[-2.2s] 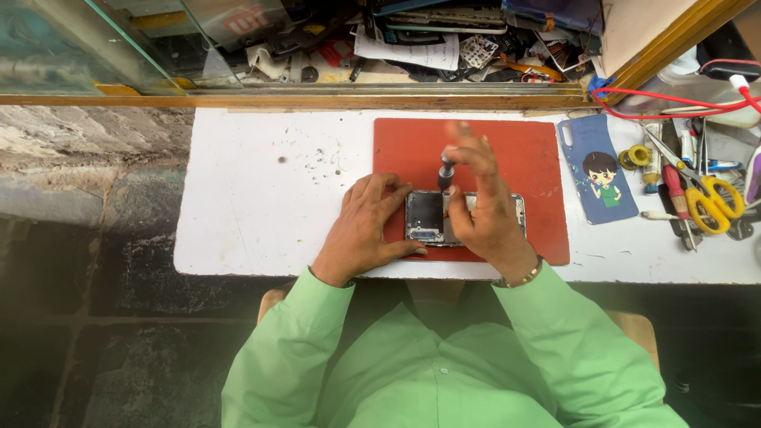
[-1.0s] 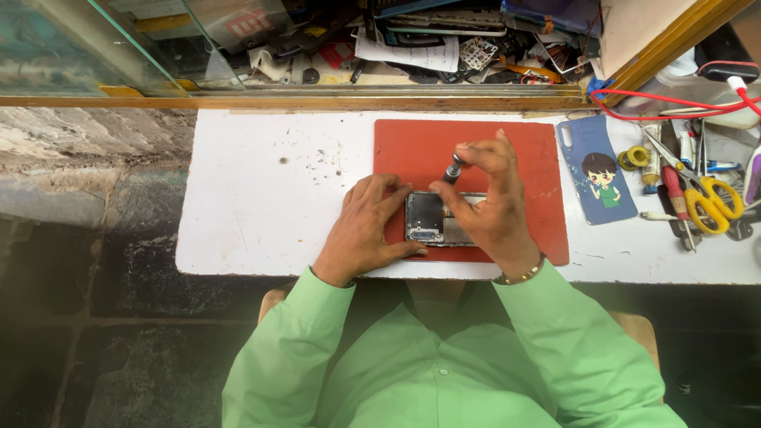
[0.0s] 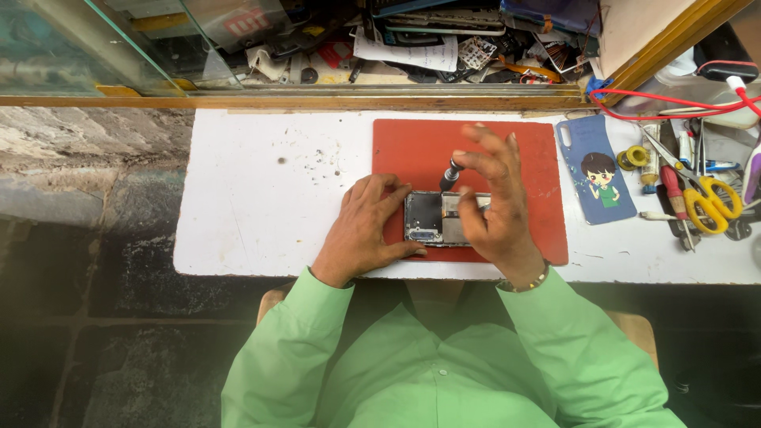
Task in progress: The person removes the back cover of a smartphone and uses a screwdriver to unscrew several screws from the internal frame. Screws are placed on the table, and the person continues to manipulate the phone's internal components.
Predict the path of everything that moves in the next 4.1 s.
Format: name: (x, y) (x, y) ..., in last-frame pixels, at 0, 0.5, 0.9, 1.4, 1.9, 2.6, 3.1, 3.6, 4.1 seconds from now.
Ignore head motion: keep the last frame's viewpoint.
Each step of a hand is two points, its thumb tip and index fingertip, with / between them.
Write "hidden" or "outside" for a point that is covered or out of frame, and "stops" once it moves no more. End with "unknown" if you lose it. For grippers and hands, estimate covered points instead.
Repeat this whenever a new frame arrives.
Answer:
grey precision screwdriver: (452, 174) (452, 175) (452, 173) (454, 172) (466, 180) (464, 204) (605, 205) (578, 203) (573, 212)
left hand: (424, 255)/(409, 187) (423, 255)/(408, 188) (424, 255)/(408, 187) (424, 255)/(408, 187) (415, 231)/(405, 183) (396, 208)/(391, 204) (303, 171)/(295, 169) (303, 169)/(293, 164) (415, 252)/(399, 188)
right hand: (466, 187)/(462, 157) (461, 187)/(462, 152) (455, 192)/(463, 155) (442, 190)/(466, 151) (461, 194)/(489, 163) (457, 214)/(501, 181) (593, 207)/(612, 218) (568, 209)/(585, 216) (546, 232)/(559, 232)

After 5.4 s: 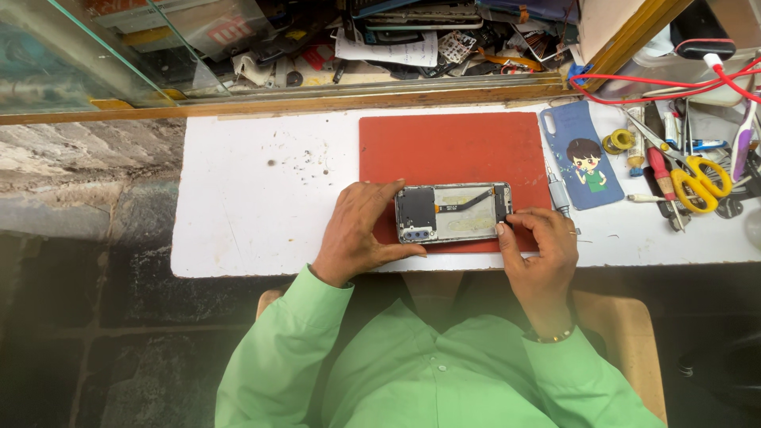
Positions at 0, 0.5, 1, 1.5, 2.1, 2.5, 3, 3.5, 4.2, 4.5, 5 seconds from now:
left hand: (421, 253)/(401, 180) (421, 261)/(400, 181) (419, 255)/(401, 179) (415, 251)/(405, 177) (416, 251)/(407, 181) (417, 251)/(411, 184) (420, 249)/(413, 199) (420, 249)/(415, 204) (422, 244)/(411, 182) stops
right hand: (501, 227)/(511, 220) (501, 226)/(511, 220) (500, 235)/(509, 225) (460, 223)/(445, 208) (456, 210)/(442, 205) (457, 208)/(442, 209) (438, 215)/(436, 209) (437, 216)/(433, 217) (516, 204)/(516, 194) (549, 216)/(571, 198) (574, 212)/(584, 201)

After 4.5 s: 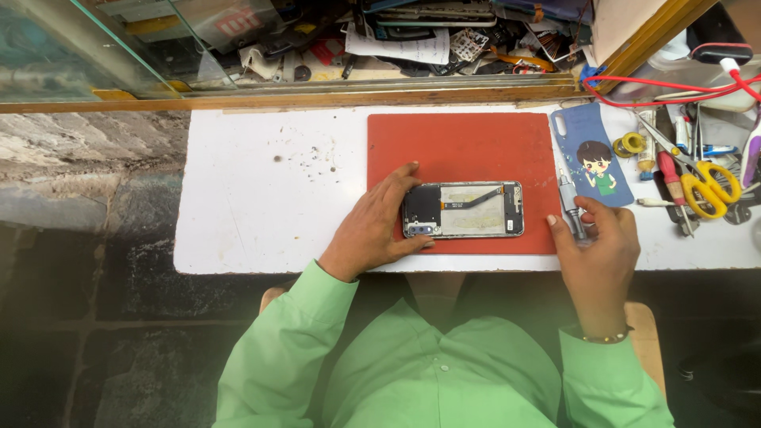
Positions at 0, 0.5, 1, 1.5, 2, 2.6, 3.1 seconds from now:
grey precision screwdriver: (571, 203) (577, 206) (550, 218) (591, 193) (569, 198) stops
left hand: (428, 242)/(417, 180) (433, 245)/(421, 183) (435, 246)/(422, 184) (434, 249)/(426, 186) (432, 246)/(427, 190) (433, 248)/(429, 193) (430, 249)/(422, 184)
right hand: (555, 218)/(578, 200) (580, 214)/(590, 203) (572, 226)/(577, 216) (599, 209)/(607, 198) (449, 234)/(451, 213) (441, 224)/(452, 229) (453, 220)/(450, 215)

